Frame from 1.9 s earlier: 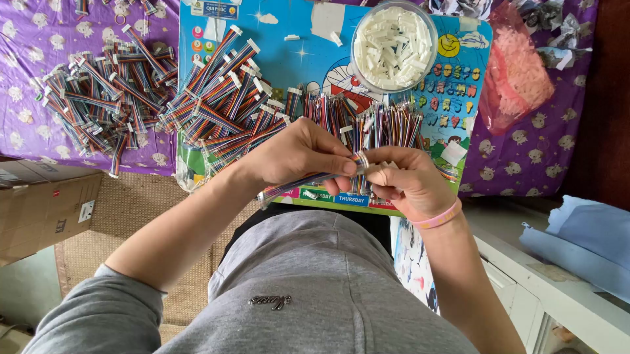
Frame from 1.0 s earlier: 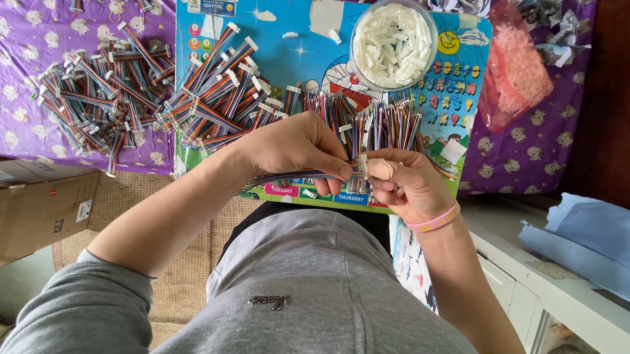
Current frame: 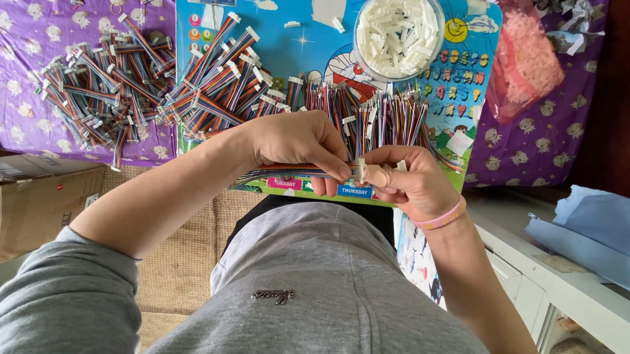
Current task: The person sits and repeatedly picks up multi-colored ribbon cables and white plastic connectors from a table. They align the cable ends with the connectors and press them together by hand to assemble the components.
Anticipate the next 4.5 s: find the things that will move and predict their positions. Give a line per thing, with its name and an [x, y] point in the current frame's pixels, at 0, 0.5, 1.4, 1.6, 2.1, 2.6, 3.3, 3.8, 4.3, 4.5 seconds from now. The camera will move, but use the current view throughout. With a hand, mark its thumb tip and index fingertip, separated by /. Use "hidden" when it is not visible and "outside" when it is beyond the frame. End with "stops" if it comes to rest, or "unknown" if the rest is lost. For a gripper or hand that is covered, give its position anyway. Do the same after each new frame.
multi-colored ribbon cable: [297, 170] [295, 172] [297, 169] [299, 162] [298, 152] [290, 140] [275, 117] stops
white plastic connector: [361, 170] [358, 163] [353, 162] [353, 157] [348, 146] [302, 91] stops
multi-colored ribbon cable: hidden hidden hidden hidden hidden [398, 142] [382, 116] [355, 128] [339, 174] [338, 173]
left hand: [349, 181]/[350, 181] [346, 171]/[347, 176] [339, 165]/[338, 182] [342, 159]/[338, 177] [346, 152]/[331, 163] [335, 129]/[339, 116] [385, 162]/[389, 173] [358, 69]/[368, 80] [388, 150]/[372, 168] [381, 144]/[368, 166]
right hand: [364, 176]/[359, 165] [363, 169]/[361, 160] [351, 164]/[354, 159] [352, 160]/[354, 155] [357, 155]/[356, 150] [388, 180]/[396, 189] [376, 172]/[375, 177] [363, 191]/[375, 212] [380, 129]/[374, 128] [389, 127]/[375, 126]

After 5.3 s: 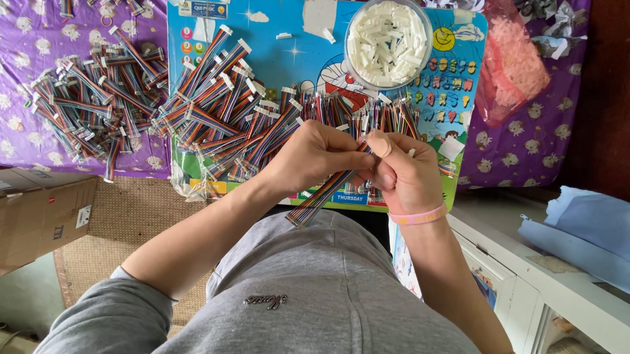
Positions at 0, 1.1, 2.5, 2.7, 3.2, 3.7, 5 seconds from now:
multi-colored ribbon cable: [330, 185] [315, 190] [305, 184] [305, 182] [307, 178] [304, 183] [304, 169]
white plastic connector: hidden [363, 165] [369, 181] [367, 178] [368, 176] [364, 170] [357, 161]
left hand: [370, 161]/[367, 172] [358, 182]/[360, 186] [357, 190]/[354, 192] [357, 187]/[355, 190] [356, 186]/[353, 188] [356, 177]/[355, 188] [347, 161]/[341, 174]
right hand: [375, 135]/[368, 147] [366, 157]/[357, 147] [376, 184]/[367, 167] [374, 180]/[365, 164] [370, 185]/[365, 173] [365, 174]/[362, 168] [358, 165]/[357, 158]

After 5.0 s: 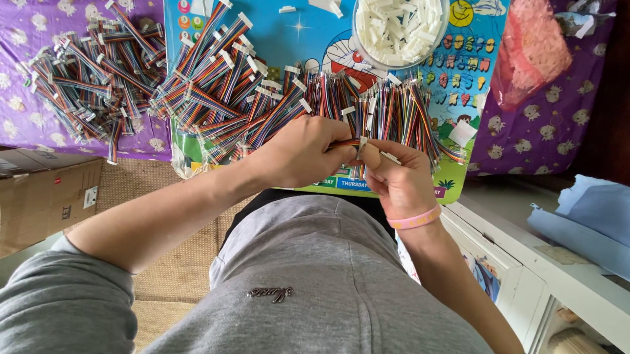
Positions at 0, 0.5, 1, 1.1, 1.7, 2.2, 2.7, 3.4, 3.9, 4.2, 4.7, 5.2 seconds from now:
multi-colored ribbon cable: [305, 155] [303, 162] [284, 121] [284, 122] [287, 112] stops
white plastic connector: [362, 148] [358, 154] [290, 71] stops
multi-colored ribbon cable: hidden hidden [423, 119] [423, 119] [398, 120] [379, 99] [370, 111] [346, 168] [333, 159] [321, 163] [325, 172] [325, 170]
white plastic connector: hidden hidden hidden hidden hidden hidden hidden hidden hidden [387, 145] [382, 149] [384, 159]
left hand: [352, 147]/[345, 161] [343, 148]/[343, 166] [320, 110]/[326, 87] [330, 112]/[337, 89] [401, 124]/[408, 132] [386, 146]/[374, 161] [391, 124]/[383, 143] [386, 147]/[382, 157] [373, 129]/[373, 141] [362, 140]/[364, 151] [371, 168]/[374, 170] [369, 177]/[375, 176]
right hand: [364, 151]/[363, 144] [360, 156]/[358, 151] [436, 153]/[444, 149] [423, 146]/[434, 137] [403, 143]/[400, 167] [383, 163]/[376, 166] [373, 174]/[372, 185] [395, 122]/[390, 156] [414, 105]/[380, 108] [392, 132]/[377, 118] [379, 148]/[367, 135] [379, 138]/[360, 139]

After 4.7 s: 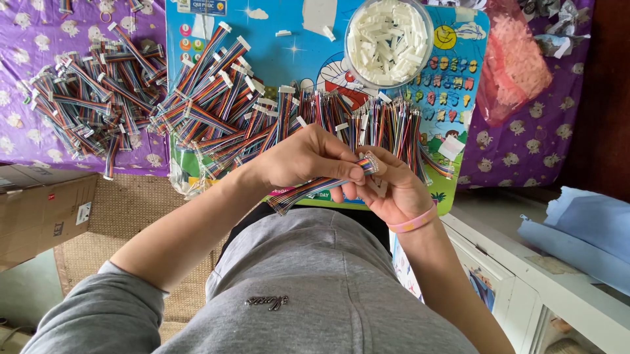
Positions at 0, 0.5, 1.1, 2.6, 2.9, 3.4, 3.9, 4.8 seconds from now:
multi-colored ribbon cable: [320, 185] [320, 183] [310, 177] [299, 180] [299, 179] [299, 179] [298, 185] [309, 172]
white plastic connector: [374, 162] [376, 172] [367, 164] [363, 176] [364, 177] [363, 175] [360, 175] [367, 164]
left hand: [363, 180]/[366, 183] [362, 188]/[367, 187] [355, 176]/[358, 177] [346, 187]/[344, 191] [349, 186]/[347, 191] [351, 187]/[352, 189] [351, 181]/[352, 189] [349, 163]/[337, 176]
right hand: [371, 161]/[360, 150] [371, 152]/[353, 153] [365, 166]/[350, 153] [370, 179]/[362, 166] [371, 181]/[360, 168] [367, 178]/[361, 167] [360, 176]/[359, 168] [363, 167]/[363, 160]

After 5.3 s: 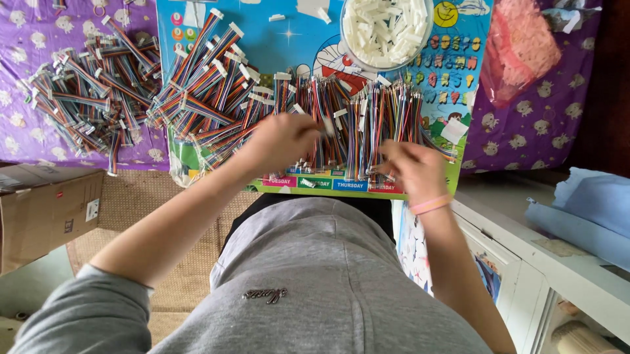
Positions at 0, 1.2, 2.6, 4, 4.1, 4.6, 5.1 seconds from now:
multi-colored ribbon cable: [281, 148] [263, 131] stops
white plastic connector: [329, 127] [294, 92] stops
multi-colored ribbon cable: hidden [381, 120] [340, 157] [335, 171] [333, 172] [329, 177] [311, 178]
left hand: [317, 135]/[317, 144] [377, 157]/[383, 161] [371, 103]/[376, 116] [377, 147]/[376, 159] [375, 147]/[376, 160] [370, 156]/[373, 167] [355, 163]/[356, 167]
right hand: [384, 141]/[380, 146] [391, 171]/[374, 185] [377, 160]/[378, 189] [389, 125]/[382, 155] [386, 131]/[385, 159] [381, 133]/[388, 167] [379, 151]/[369, 133]

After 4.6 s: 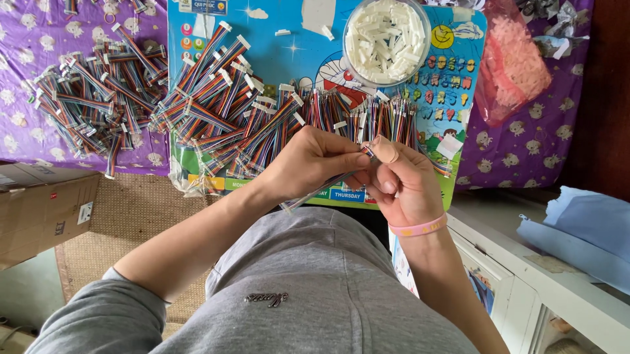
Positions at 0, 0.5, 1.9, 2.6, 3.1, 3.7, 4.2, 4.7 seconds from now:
multi-colored ribbon cable: [328, 182] [310, 183] [303, 191] [302, 186] [296, 181] [296, 184] [300, 183] [304, 175]
white plastic connector: hidden [359, 156] [356, 170] [362, 177] [361, 176] [358, 175] [359, 174] [358, 166]
left hand: [368, 163]/[370, 173] [353, 169]/[354, 173] [344, 192]/[349, 191] [347, 191]/[350, 192] [348, 188]/[350, 187] [347, 189]/[349, 197] [340, 180]/[340, 193] [349, 173]/[339, 192]
right hand: [379, 142]/[384, 174] [377, 160]/[367, 143] [364, 173]/[351, 160] [374, 181]/[362, 169] [370, 183]/[362, 170] [364, 179]/[359, 171] [360, 178]/[361, 166] [358, 169]/[359, 162]

